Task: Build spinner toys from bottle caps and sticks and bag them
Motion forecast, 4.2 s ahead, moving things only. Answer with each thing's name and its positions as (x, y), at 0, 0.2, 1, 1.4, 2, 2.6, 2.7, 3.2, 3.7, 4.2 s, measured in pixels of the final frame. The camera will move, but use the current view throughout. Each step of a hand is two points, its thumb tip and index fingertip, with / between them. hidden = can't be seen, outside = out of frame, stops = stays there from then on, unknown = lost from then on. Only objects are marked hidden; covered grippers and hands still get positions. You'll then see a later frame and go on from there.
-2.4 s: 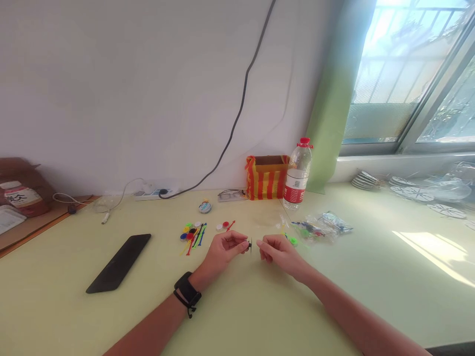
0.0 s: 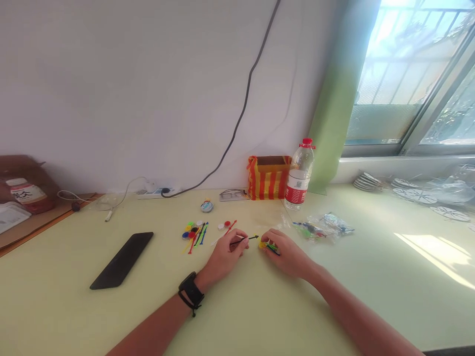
black spinner toy: (243, 239) (243, 239) (250, 250) (251, 252) (252, 254) (267, 237) stops
blue spinner toy: (273, 249) (270, 248) (271, 253) (271, 256) (270, 260) (274, 246) (274, 246) (283, 252) (283, 252) hidden
green spinner toy: (272, 246) (271, 247) (265, 252) (264, 250) (261, 254) (272, 248) (273, 247) (281, 242) stops
yellow spinner toy: (263, 244) (258, 248) (255, 256) (255, 260) (255, 265) (265, 242) (266, 242) (273, 243) (273, 243) hidden
red arrow stick: (232, 226) (232, 226) (232, 226) (232, 226) (234, 231) (235, 234) (235, 235) (242, 238) (241, 241) (240, 232)
red round cap: (227, 223) (227, 223) (227, 223) (227, 223) (227, 223) (231, 231) (232, 232) (236, 238) (235, 242) (233, 234)
left hand: (249, 240)/(248, 241) (248, 240)/(248, 243) (253, 248)/(260, 249) (258, 258)/(263, 251) (242, 239)/(244, 231) (234, 239)/(236, 230) (234, 239)/(237, 231) (237, 241)/(241, 237) (240, 243)/(243, 246) (237, 234)/(240, 235)
right hand: (267, 249)/(264, 248) (269, 252)/(261, 252) (263, 257)/(257, 258) (261, 255)/(257, 247) (255, 268)/(247, 243) (268, 243)/(262, 236) (268, 243)/(262, 234) (253, 275)/(245, 265) (256, 270)/(250, 262) (257, 268)/(250, 260)

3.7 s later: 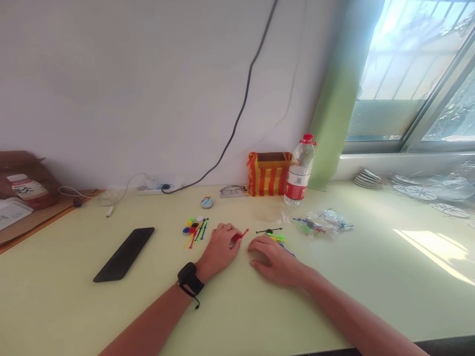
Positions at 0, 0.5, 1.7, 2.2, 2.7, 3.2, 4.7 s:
red arrow stick: (241, 236) (240, 227) (243, 238) (243, 238) (243, 238) (243, 237) (249, 248)
white arrow stick: hidden hidden hidden (253, 246) (254, 249) (254, 235) hidden
left hand: (240, 239)/(242, 241) (237, 230)/(240, 230) (240, 230)/(242, 237) (253, 240)/(253, 243) (247, 231)/(245, 236) (245, 239)/(249, 238) (246, 237)/(250, 235)
right hand: (256, 265)/(249, 257) (256, 262)/(249, 255) (257, 255)/(250, 242) (252, 250)/(248, 247) (253, 249)/(254, 253) (260, 243)/(260, 242) (255, 247)/(254, 248)

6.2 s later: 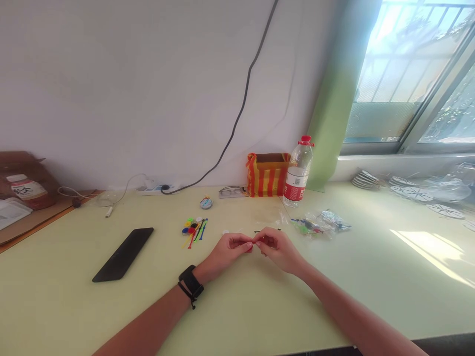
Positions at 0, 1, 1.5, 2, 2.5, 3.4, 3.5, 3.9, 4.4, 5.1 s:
red arrow stick: (253, 242) (246, 241) (246, 240) (246, 241) (248, 240) (251, 241) (253, 240) (268, 229) (284, 221) (291, 231)
red round cap: hidden (250, 244) (249, 242) (249, 242) (248, 241) (251, 240) (252, 240) (269, 233) (287, 223) hidden
white arrow stick: hidden hidden hidden hidden hidden hidden hidden hidden (237, 232) (253, 241)
left hand: (254, 245)/(258, 246) (255, 246)/(257, 242) (255, 245)/(257, 241) (254, 246)/(254, 242) (252, 244)/(251, 244) (250, 240)/(250, 235) (252, 244)/(252, 239) (241, 230)/(240, 225) (233, 235)/(235, 239) (250, 242)/(251, 247)
right hand: (259, 245)/(255, 245) (258, 245)/(256, 245) (259, 243)/(256, 244) (257, 245)/(255, 248) (256, 242)/(255, 244) (260, 233)/(263, 244) (257, 237)/(258, 242) (268, 226)/(268, 217) (287, 224)/(283, 226) (261, 239)/(259, 243)

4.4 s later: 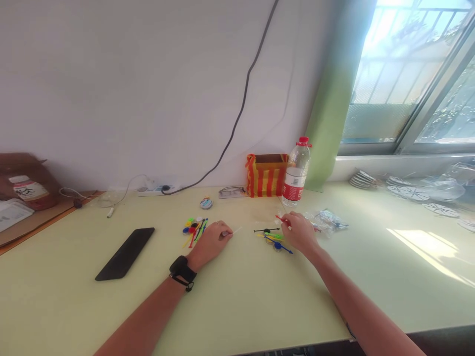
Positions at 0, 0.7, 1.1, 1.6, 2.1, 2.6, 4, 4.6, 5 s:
white arrow stick: (237, 231) (252, 239) (247, 246) (251, 239) (251, 240) (250, 241) (246, 231) (238, 236) (244, 243)
left hand: (233, 234)/(235, 238) (250, 241)/(250, 245) (247, 237)/(249, 234) (253, 245)/(256, 235) (253, 245)/(254, 244) (249, 242)/(251, 237) (243, 231)/(245, 225) (246, 236)/(241, 234) (250, 247)/(251, 244)
right hand: (286, 224)/(283, 226) (260, 238)/(258, 242) (259, 239)/(260, 245) (258, 240)/(256, 244) (258, 239)/(257, 244) (261, 236)/(256, 220) (262, 230)/(270, 246) (287, 209)/(287, 209) (274, 214)/(275, 204)

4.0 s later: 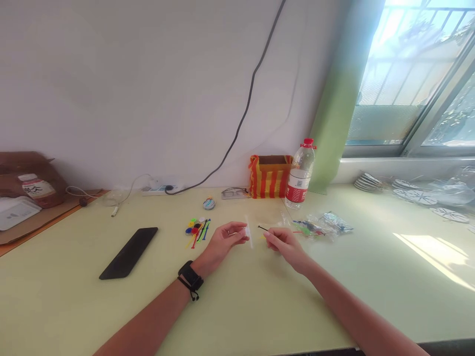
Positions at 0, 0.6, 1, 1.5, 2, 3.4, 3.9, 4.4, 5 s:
white arrow stick: (249, 232) (241, 237) (247, 244) stops
white round cap: (247, 232) (241, 236) (243, 241) (247, 247) stops
small clear plastic bag: (284, 221) (284, 221) (282, 212) (259, 191) (258, 190) (254, 206) (252, 215) (251, 218) (262, 200)
left hand: (246, 232)/(248, 227) (249, 237)/(244, 235) (253, 248)/(253, 245) (258, 210)/(255, 192) (257, 201)/(253, 205) (262, 208)/(273, 197) (257, 215)/(264, 203) (258, 215)/(271, 217) (267, 222)/(274, 186)
right hand: (266, 232)/(273, 248) (290, 210)/(290, 210) (277, 216)/(278, 205) (272, 195)/(265, 185) (265, 190)/(266, 187) (263, 238)/(245, 216) (266, 245)/(247, 225) (267, 253)/(242, 225) (268, 177)/(249, 199)

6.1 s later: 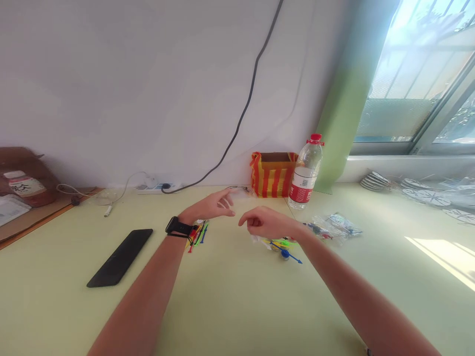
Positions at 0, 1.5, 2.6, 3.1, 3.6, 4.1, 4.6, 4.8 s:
black spinner toy: hidden (272, 233) (260, 207) (246, 224) (243, 226) (243, 224) (248, 223) (250, 223)
red arrow stick: (294, 236) (294, 236) (294, 236) (294, 236) (294, 236) (279, 207) (266, 205) (255, 214)
red round cap: (294, 237) (294, 237) (294, 237) (294, 237) (294, 237) (279, 207) (268, 204) (255, 214)
white arrow stick: (254, 236) (227, 228) (242, 228) hidden hidden hidden hidden hidden
white round cap: (254, 238) (227, 229) (242, 229) hidden hidden hidden hidden hidden
small clear plastic bag: (235, 198) (229, 224) (245, 222) (243, 222) (238, 227) (237, 227) (240, 226) (244, 224)
left hand: (236, 214)/(238, 195) (241, 223)/(252, 209) (252, 219)/(264, 204) (251, 211)/(263, 204) (254, 212)/(260, 223) (250, 207)/(258, 225) (252, 201)/(264, 224) (254, 201)/(266, 221)
right hand: (253, 231)/(241, 230) (267, 234)/(264, 233) (259, 196)/(260, 197) (263, 212)/(263, 212) (282, 216)/(285, 213) (278, 202)/(278, 203) (268, 196)/(271, 195) (261, 203)/(261, 202)

